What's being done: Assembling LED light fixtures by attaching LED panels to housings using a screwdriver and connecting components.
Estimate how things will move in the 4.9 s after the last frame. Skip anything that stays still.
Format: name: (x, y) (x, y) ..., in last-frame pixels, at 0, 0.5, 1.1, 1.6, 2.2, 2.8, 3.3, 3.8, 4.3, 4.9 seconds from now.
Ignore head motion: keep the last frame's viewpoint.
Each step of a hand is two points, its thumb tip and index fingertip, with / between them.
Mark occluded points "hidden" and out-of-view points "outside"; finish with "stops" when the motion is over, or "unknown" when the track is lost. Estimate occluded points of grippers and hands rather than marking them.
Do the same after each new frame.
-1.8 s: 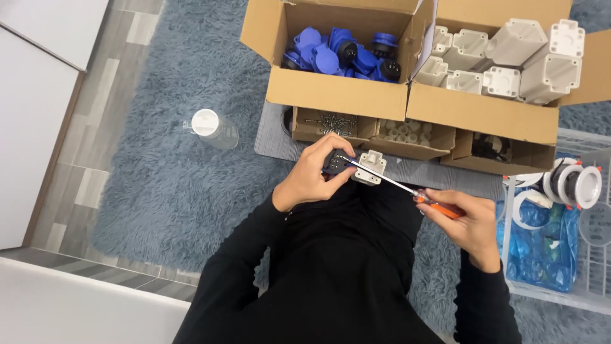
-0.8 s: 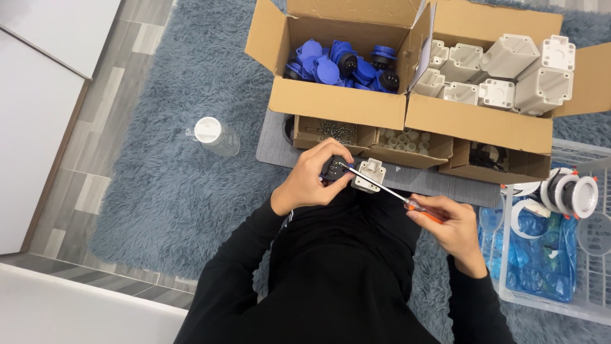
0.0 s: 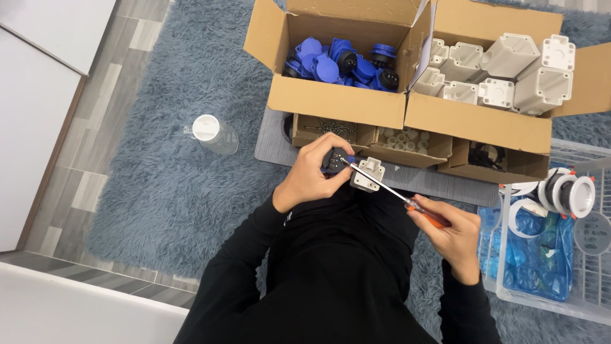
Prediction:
orange-handled screwdriver: (398, 195) (393, 189) (393, 197) (386, 203) (389, 205) (395, 205) (385, 206) (369, 218) (354, 223) (363, 234)
blue and black socket: (336, 161) (337, 160) (337, 163) (336, 167) (335, 161) (339, 159) (334, 163) (315, 162) (342, 190) (359, 204)
left hand: (350, 167)/(350, 155) (349, 168)/(351, 154) (347, 173)/(351, 159) (348, 170)/(350, 162) (348, 167)/(351, 152) (351, 171)/(352, 151) (344, 174)/(346, 156) (335, 180)/(327, 150) (348, 185)/(361, 182) (359, 191)/(380, 192)
right hand: (409, 211)/(417, 200) (414, 207)/(420, 200) (405, 211)/(404, 199) (408, 212)/(399, 206) (403, 215)/(404, 204) (413, 212)/(419, 203) (398, 220)/(402, 208) (386, 226)/(385, 214) (375, 218)/(376, 202) (350, 211)/(366, 189)

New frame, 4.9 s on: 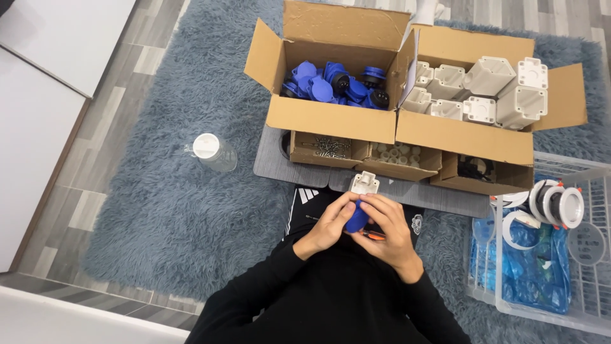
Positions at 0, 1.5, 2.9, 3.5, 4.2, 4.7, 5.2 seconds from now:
blue and black socket: (356, 217) (361, 223) (366, 207) (365, 206) (352, 145) (363, 82) (363, 82)
white square plastic housing: (364, 185) (364, 185) (364, 185) (364, 185) (362, 192) (364, 194) (350, 192)
left hand: (356, 204)/(375, 205) (354, 205)/(367, 226) (361, 212)/(367, 196) (363, 213)/(370, 187) (363, 154)/(358, 128) (344, 156)/(343, 140) (350, 213)/(346, 179)
right hand: (348, 225)/(362, 202) (381, 241)/(377, 212) (379, 215)/(377, 196) (377, 218)/(381, 206) (360, 210)/(371, 190) (360, 209)/(366, 205) (349, 223)/(364, 204)

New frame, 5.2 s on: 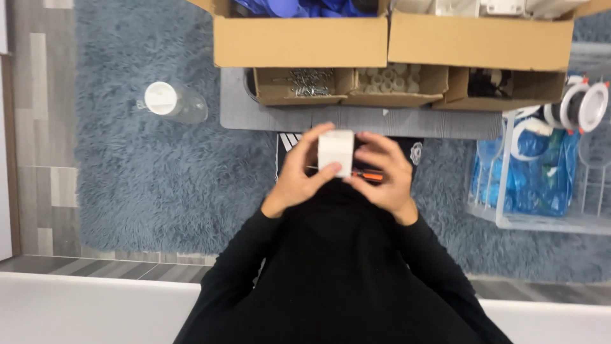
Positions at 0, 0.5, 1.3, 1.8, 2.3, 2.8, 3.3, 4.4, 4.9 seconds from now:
white square plastic housing: (335, 153) (337, 130) (343, 127) (344, 125) (345, 128) (345, 131) (346, 129) (340, 134) (337, 134)
left hand: (340, 167)/(331, 124) (349, 144)/(333, 114) (352, 141)/(337, 112) (353, 141)/(339, 111) (355, 143)/(341, 111) (354, 144)/(342, 112) (354, 143)/(341, 111) (353, 148)/(339, 117) (355, 147)/(338, 119)
right hand: (341, 176)/(356, 153) (373, 137)/(380, 120) (366, 129)/(359, 134) (361, 128)/(353, 134) (360, 129)/(359, 142) (360, 132)/(361, 147) (362, 133)/(357, 145) (347, 120)/(342, 120) (339, 116)/(335, 117)

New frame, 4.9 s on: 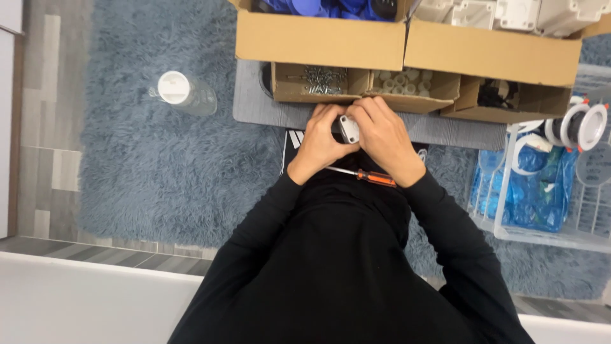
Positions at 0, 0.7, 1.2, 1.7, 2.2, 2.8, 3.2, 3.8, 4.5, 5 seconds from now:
white square plastic housing: (349, 129) (348, 131) (351, 131) (353, 131) (363, 138) (368, 143) (365, 148) (377, 148) (377, 149) (493, 86)
left hand: (364, 145)/(349, 116) (366, 145)/(349, 113) (365, 143)/(351, 113) (367, 143)/(355, 109) (363, 154)/(354, 117) (367, 156)/(370, 124) (360, 148)/(362, 114) (367, 163)/(365, 119) (366, 168)/(365, 121) (371, 151)/(370, 123)
right hand: (353, 111)/(348, 112) (359, 116)/(345, 113) (361, 117)/(347, 113) (389, 121)/(385, 119) (388, 129)/(383, 125) (371, 159)/(383, 114) (366, 166)/(371, 127) (373, 165)/(385, 120) (372, 168)/(377, 130) (468, 111)/(510, 58)

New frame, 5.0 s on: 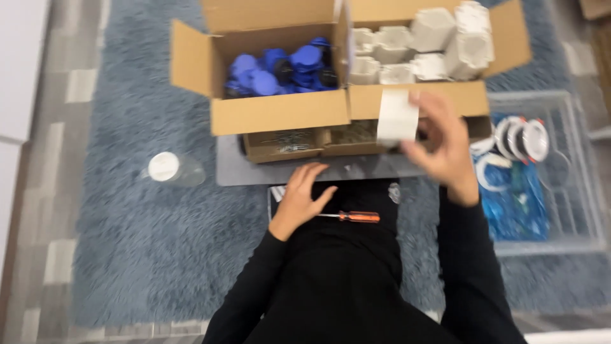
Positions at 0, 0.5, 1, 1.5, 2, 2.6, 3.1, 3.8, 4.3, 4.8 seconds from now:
white square plastic housing: (398, 118) (412, 71) (426, 54) stops
white downlight trim ring: (480, 145) (480, 145) (480, 145) (475, 130) (506, 153) (363, 212) (329, 197) (297, 189) (260, 187) (299, 187)
frosted diffuser disc: hidden (479, 125) (479, 125) (474, 128) (507, 153) (361, 213) (326, 198) (299, 188) (262, 186) (302, 190)
round LED body with orange clips: hidden hidden hidden hidden hidden (386, 215) (346, 188) (347, 184) (301, 216) (323, 209)
left hand: (334, 188)/(327, 164) (327, 186)/(321, 169) (328, 187)/(324, 172) (332, 189)/(327, 178) (326, 185)/(322, 171) (363, 244)/(375, 193) (354, 233)/(328, 170) (277, 192)/(290, 155) (238, 194)/(245, 169) (283, 192)/(285, 172)
right hand: (393, 139)/(408, 97) (401, 68)/(430, 68) (527, 120)/(542, 119) (475, 140)/(477, 148) (524, 161)/(527, 157) (375, 192)/(375, 198) (349, 204)/(336, 162) (341, 198)/(339, 159) (304, 239)/(308, 208) (333, 217)/(330, 206)

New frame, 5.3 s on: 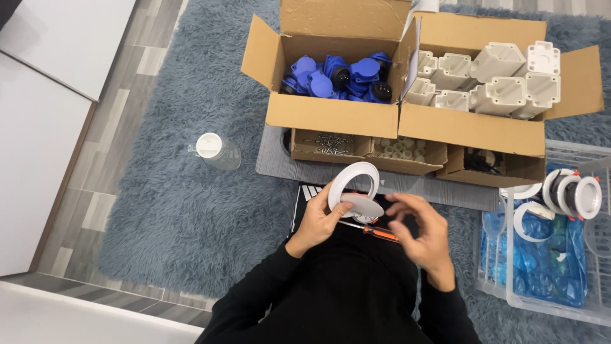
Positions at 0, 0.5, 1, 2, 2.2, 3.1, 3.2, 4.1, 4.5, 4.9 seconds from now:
orange-handled screwdriver: (362, 227) (362, 227) (362, 227) (362, 227) (362, 227) (358, 230) (366, 233) (433, 227) (449, 211) (421, 187)
white downlight trim ring: (353, 188) (335, 180) (358, 197) (370, 199) (361, 176) hidden hidden (308, 84) stops
frosted diffuser disc: (362, 205) (425, 176) (390, 151) stops
round LED body with orange clips: (364, 218) (364, 218) (364, 218) (364, 218) (364, 218) (364, 218) (364, 218) (360, 220) (362, 208) (362, 199)
left hand: (352, 204)/(347, 175) (326, 189)/(325, 168) (345, 201)/(350, 202) (353, 204)/(357, 196) (341, 187)/(344, 172) unknown
right hand: (384, 220)/(390, 197) (438, 174)/(438, 180) (377, 203)/(375, 192) (388, 202)/(395, 193) (389, 210)/(390, 198) (387, 246)/(389, 235) (395, 249)/(397, 239) (462, 222)/(484, 199) (480, 216)/(534, 185) (440, 193)/(490, 176)

